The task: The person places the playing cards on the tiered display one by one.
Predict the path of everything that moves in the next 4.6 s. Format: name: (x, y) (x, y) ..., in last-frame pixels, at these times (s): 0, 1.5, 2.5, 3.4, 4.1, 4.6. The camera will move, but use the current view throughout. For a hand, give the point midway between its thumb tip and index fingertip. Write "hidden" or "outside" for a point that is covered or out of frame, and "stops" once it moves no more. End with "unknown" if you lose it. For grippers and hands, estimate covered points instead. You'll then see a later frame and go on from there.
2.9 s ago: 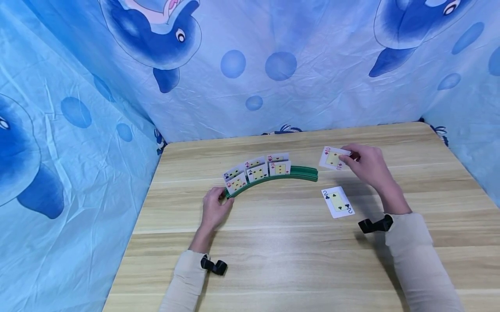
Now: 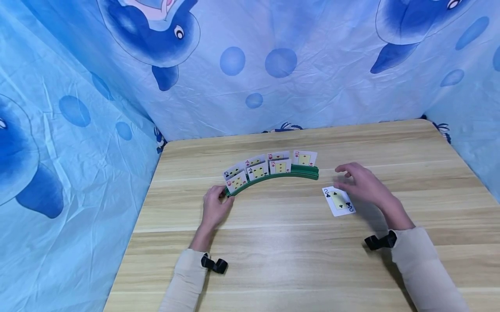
two of clubs playing card: (338, 200) (338, 200) (341, 198) (351, 199) (320, 171) hidden
right hand: (334, 179) (333, 205) (334, 196) (354, 192) (328, 168) unknown

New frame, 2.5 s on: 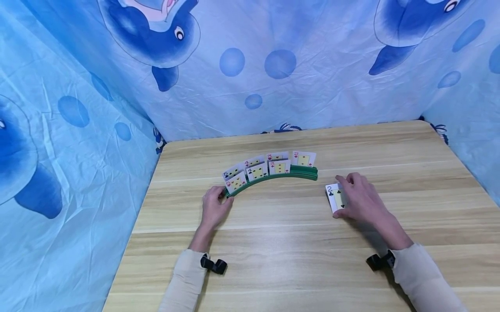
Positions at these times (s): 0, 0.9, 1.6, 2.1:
two of clubs playing card: (340, 198) (350, 199) (319, 172) hidden
right hand: (333, 197) (353, 192) (327, 168) unknown

